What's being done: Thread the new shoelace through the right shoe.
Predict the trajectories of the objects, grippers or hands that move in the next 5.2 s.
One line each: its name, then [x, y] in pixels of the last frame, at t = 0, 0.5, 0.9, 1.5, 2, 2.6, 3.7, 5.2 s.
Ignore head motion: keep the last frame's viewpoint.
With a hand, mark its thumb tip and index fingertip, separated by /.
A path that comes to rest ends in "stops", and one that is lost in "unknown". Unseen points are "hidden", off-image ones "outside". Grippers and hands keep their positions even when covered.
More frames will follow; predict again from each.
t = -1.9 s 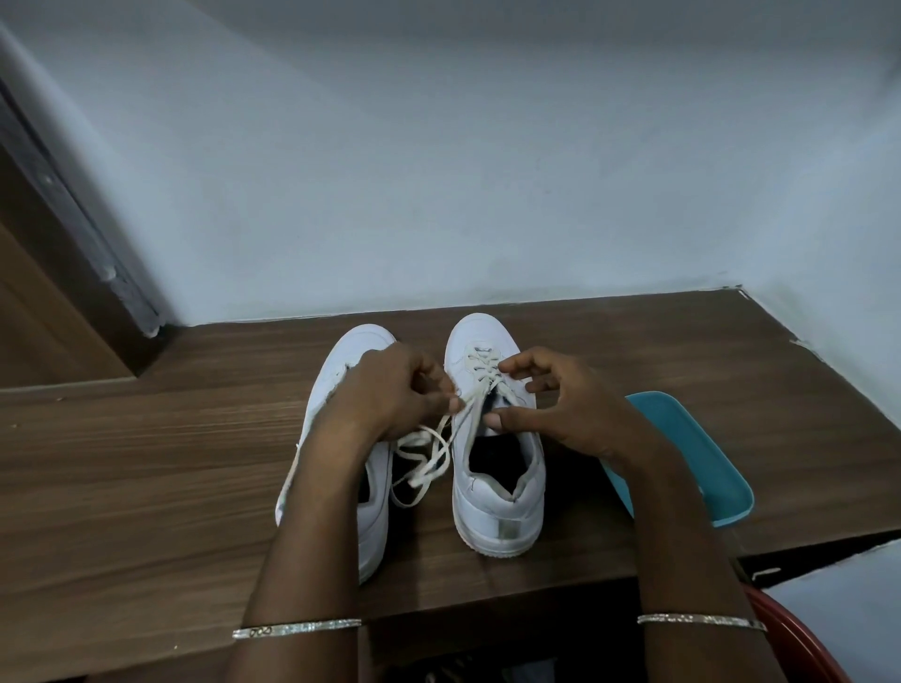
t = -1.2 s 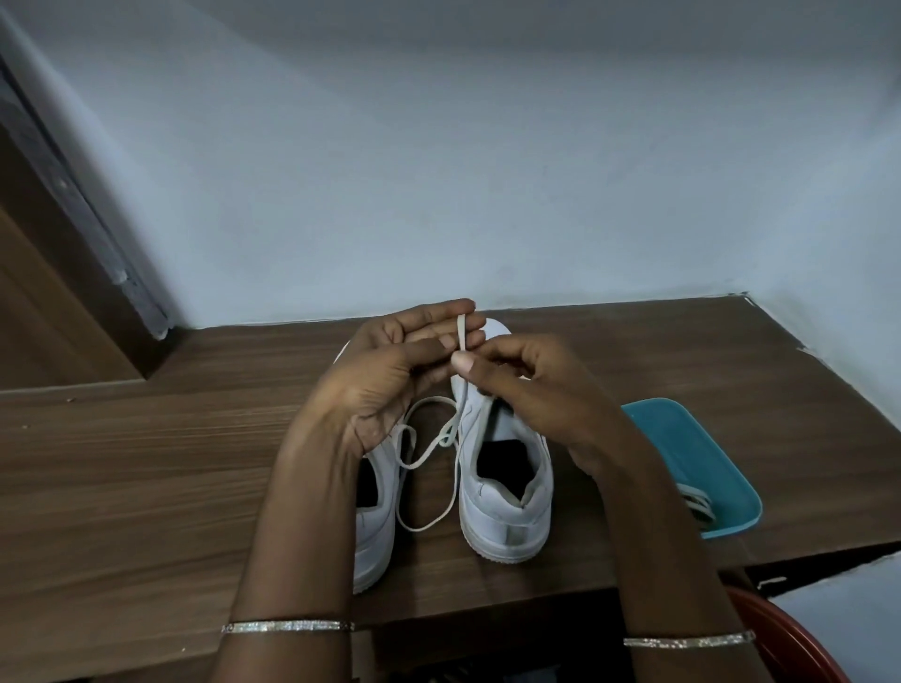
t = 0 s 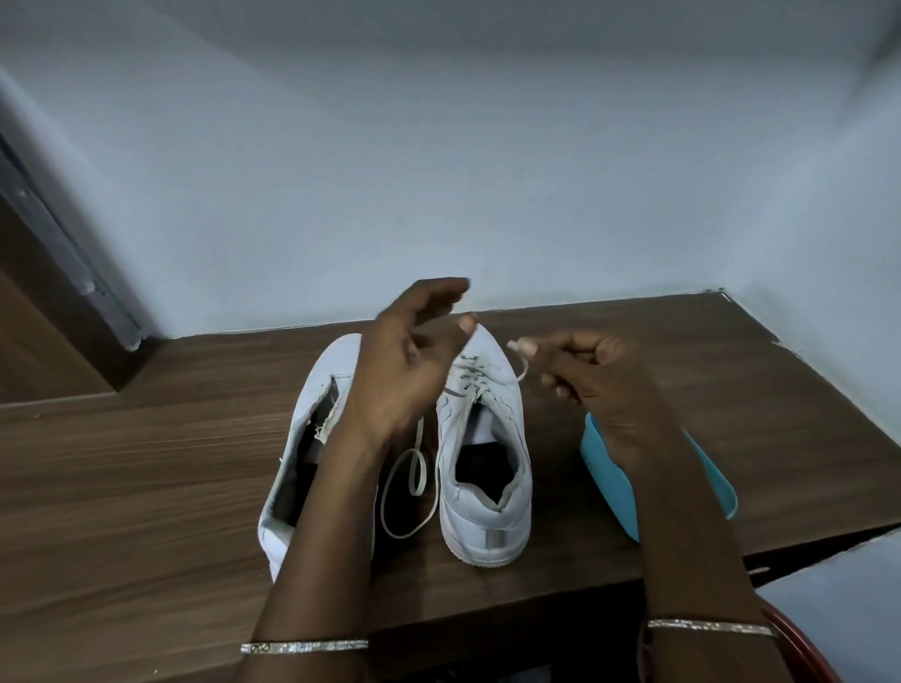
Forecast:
white shoelace: [469, 386] [474, 391] [471, 392] [477, 395] [495, 400] [503, 398] [488, 391] [489, 392]
left hand: [468, 318]/[470, 293] [491, 362]/[497, 355] [462, 375]/[458, 383] [479, 388]/[481, 386] [491, 400]/[472, 394] [505, 402]/[485, 399] [500, 430]/[476, 364] [501, 428]/[481, 365]
right hand: [523, 346]/[523, 348] [500, 379]/[497, 366] [491, 405]/[504, 377] [493, 413]/[501, 398] [504, 415]/[505, 410] [508, 411]/[508, 407] [552, 336]/[560, 347] [576, 329]/[586, 359]

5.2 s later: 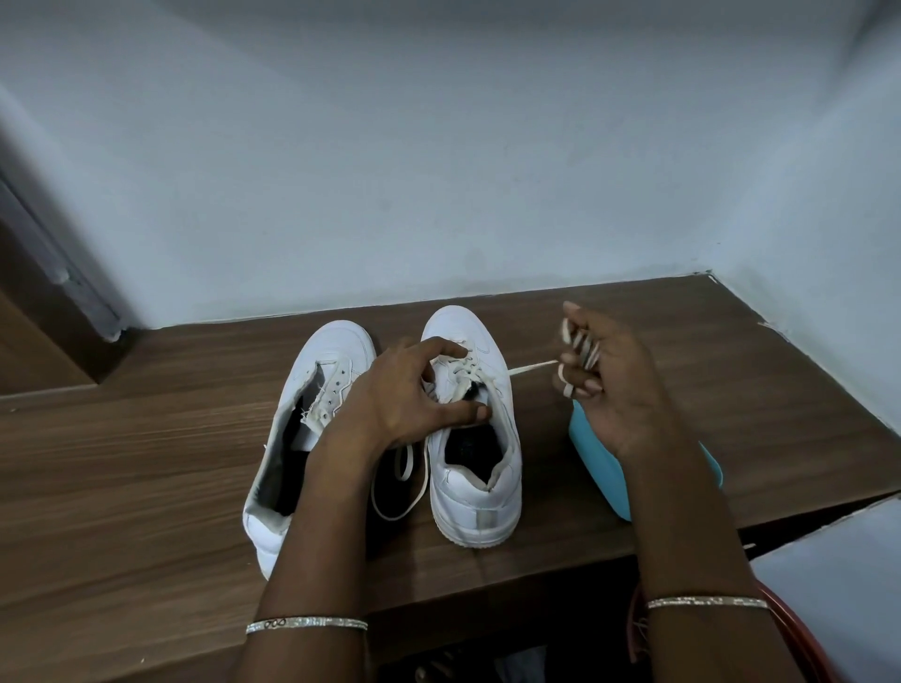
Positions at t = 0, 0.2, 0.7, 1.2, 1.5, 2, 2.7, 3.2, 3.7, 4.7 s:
white shoelace: [476, 375] [474, 375] [468, 373] [468, 374] [464, 373] [464, 375] [466, 372] [464, 369] [463, 353] [447, 370]
left hand: [489, 410]/[468, 349] [489, 408]/[468, 346] [454, 378]/[456, 377] [458, 394]/[446, 408] [440, 385]/[428, 404] [449, 326]/[439, 366] [431, 285]/[401, 343] [449, 376]/[428, 405] [443, 284]/[464, 372] [444, 314]/[449, 370]
right hand: [562, 310]/[572, 339] [550, 321]/[584, 329] [494, 377]/[485, 370] [497, 379]/[499, 390] [499, 385]/[500, 391] [505, 326]/[510, 364] [573, 278]/[571, 309] [550, 296]/[524, 310] [492, 307]/[472, 316] [448, 376]/[454, 370]

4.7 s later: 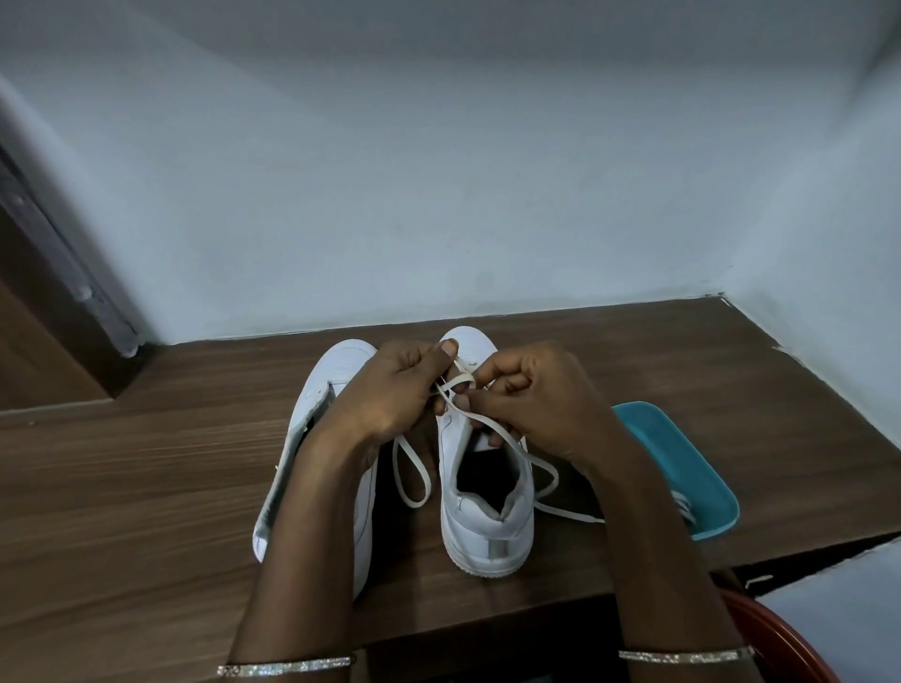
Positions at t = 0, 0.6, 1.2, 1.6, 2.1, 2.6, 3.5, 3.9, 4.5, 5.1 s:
white shoelace: [459, 394] [471, 387] [478, 385] [478, 387] [477, 390] [467, 390] [477, 379] [469, 385] [472, 391] [474, 403]
left hand: [456, 338]/[462, 395] [462, 371]/[490, 385] [482, 366]/[492, 342] [469, 368]/[479, 351] [456, 371]/[458, 379] [451, 365]/[454, 370] [435, 364]/[435, 381] [451, 353]/[455, 374] [456, 380]/[438, 405] [398, 390]/[378, 418]
right hand: [460, 400]/[465, 393] [518, 342]/[511, 337] [511, 320]/[493, 353] [597, 299]/[577, 337] [515, 333]/[529, 303] [473, 398]/[468, 411] [703, 288]/[705, 317] [481, 372]/[494, 350] [528, 365]/[522, 371] [568, 394]/[563, 404]

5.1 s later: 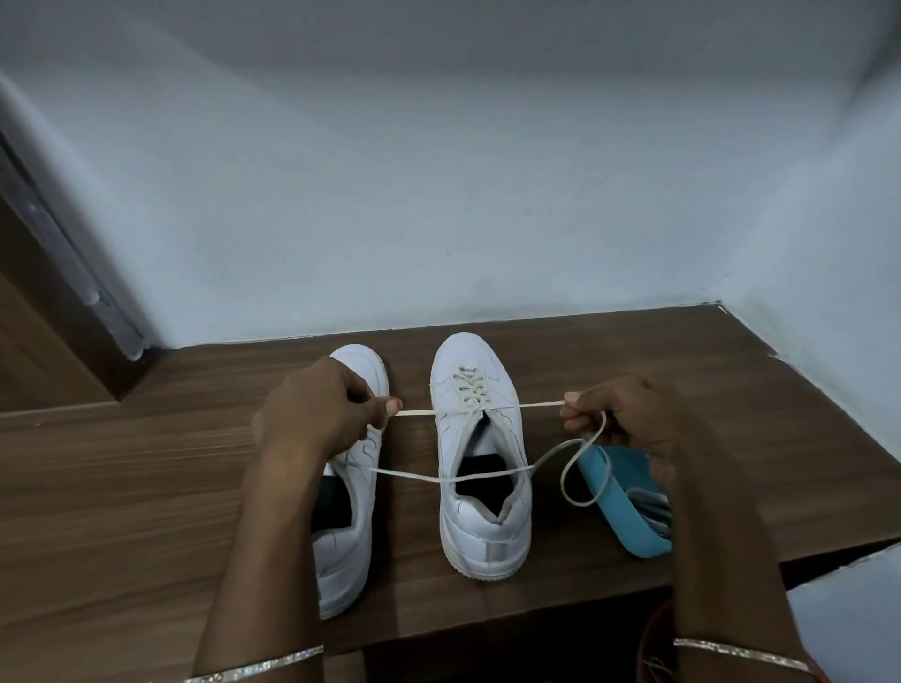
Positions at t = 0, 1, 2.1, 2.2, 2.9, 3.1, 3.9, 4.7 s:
white shoelace: [473, 408] [476, 405] [483, 403] [482, 402] [474, 407] [475, 407] [482, 403] [486, 390]
left hand: [399, 395]/[379, 422] [459, 426]/[455, 412] [456, 331]/[468, 361] [461, 342]/[475, 360] [440, 328]/[461, 368] [438, 329]/[448, 377] [466, 373]/[488, 361] [479, 380]/[485, 357]
right hand: [565, 400]/[560, 410] [505, 408]/[514, 423] [538, 324]/[512, 338] [529, 329]/[496, 341] [485, 416]/[487, 402] [499, 412]/[512, 427] [498, 358]/[479, 364] [496, 369]/[502, 363]

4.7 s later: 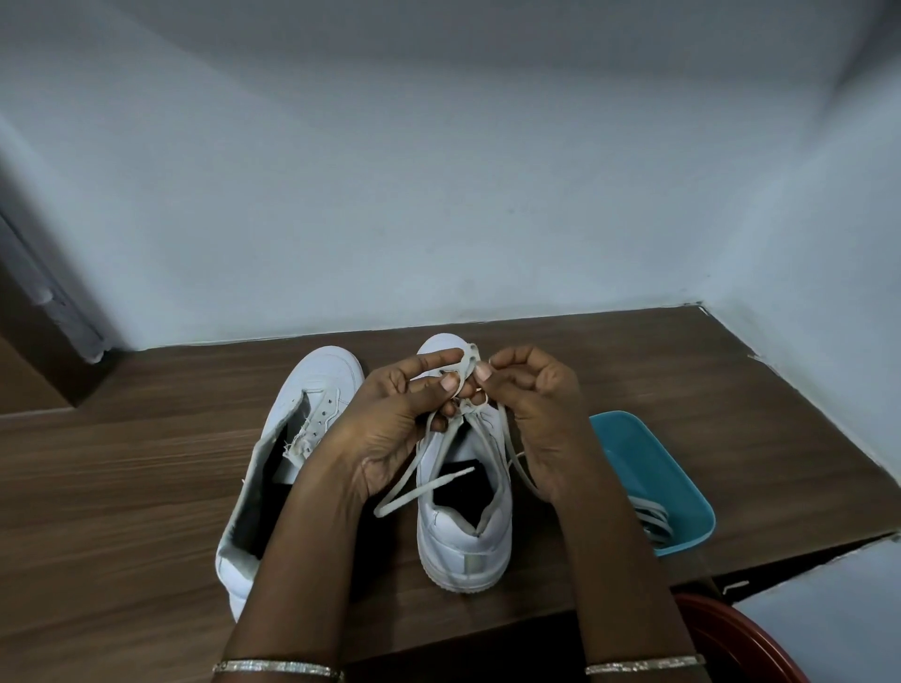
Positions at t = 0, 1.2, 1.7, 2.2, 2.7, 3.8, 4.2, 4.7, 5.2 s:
white shoelace: [466, 394] [467, 393] [463, 402] [459, 400] stops
left hand: [458, 383]/[466, 359] [468, 394]/[467, 375] [458, 383]/[459, 388] [456, 374]/[468, 397] [453, 373]/[464, 385] [412, 380]/[395, 422] [414, 383]/[397, 416] [438, 409]/[444, 395] [438, 407]/[441, 398]
right hand: [476, 372]/[483, 366] [470, 366]/[470, 367] [472, 416]/[474, 365] [476, 397]/[470, 386] [464, 389]/[467, 390] [521, 398]/[522, 413] [518, 400]/[526, 417] [471, 426]/[484, 415] [458, 455]/[489, 439]

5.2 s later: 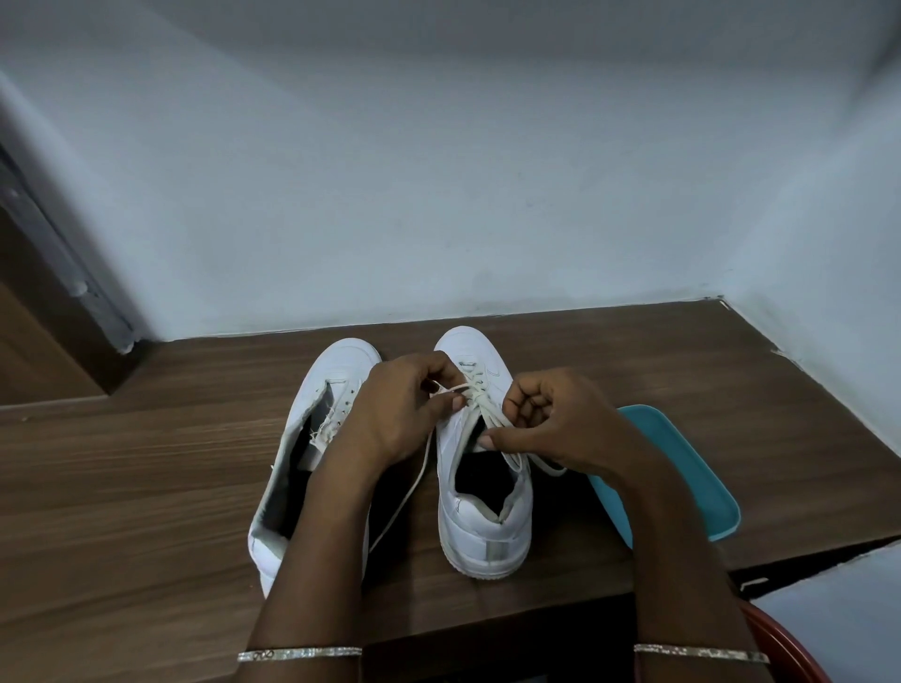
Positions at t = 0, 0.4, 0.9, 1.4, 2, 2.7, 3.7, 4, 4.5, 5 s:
bundled white shoelace: [671, 511] [671, 511] [671, 511] [671, 511] [671, 511] [671, 511] [671, 511] [671, 511] [658, 510] [674, 443]
left hand: [458, 399]/[461, 389] [449, 391]/[453, 390] [449, 392]/[440, 405] [442, 400]/[439, 409] [464, 413]/[461, 436] [464, 362]/[449, 392] [460, 366]/[465, 373] [604, 425]/[613, 427] [640, 459]/[640, 461] [619, 439]/[617, 401]
right hand: [479, 445]/[509, 430] [501, 419]/[515, 417] [511, 413]/[515, 410] [517, 415]/[522, 409] [512, 428]/[507, 423] [509, 423]/[518, 417] [584, 389]/[588, 378] [700, 450]/[702, 445] [648, 491]/[656, 463] [647, 427]/[666, 421]

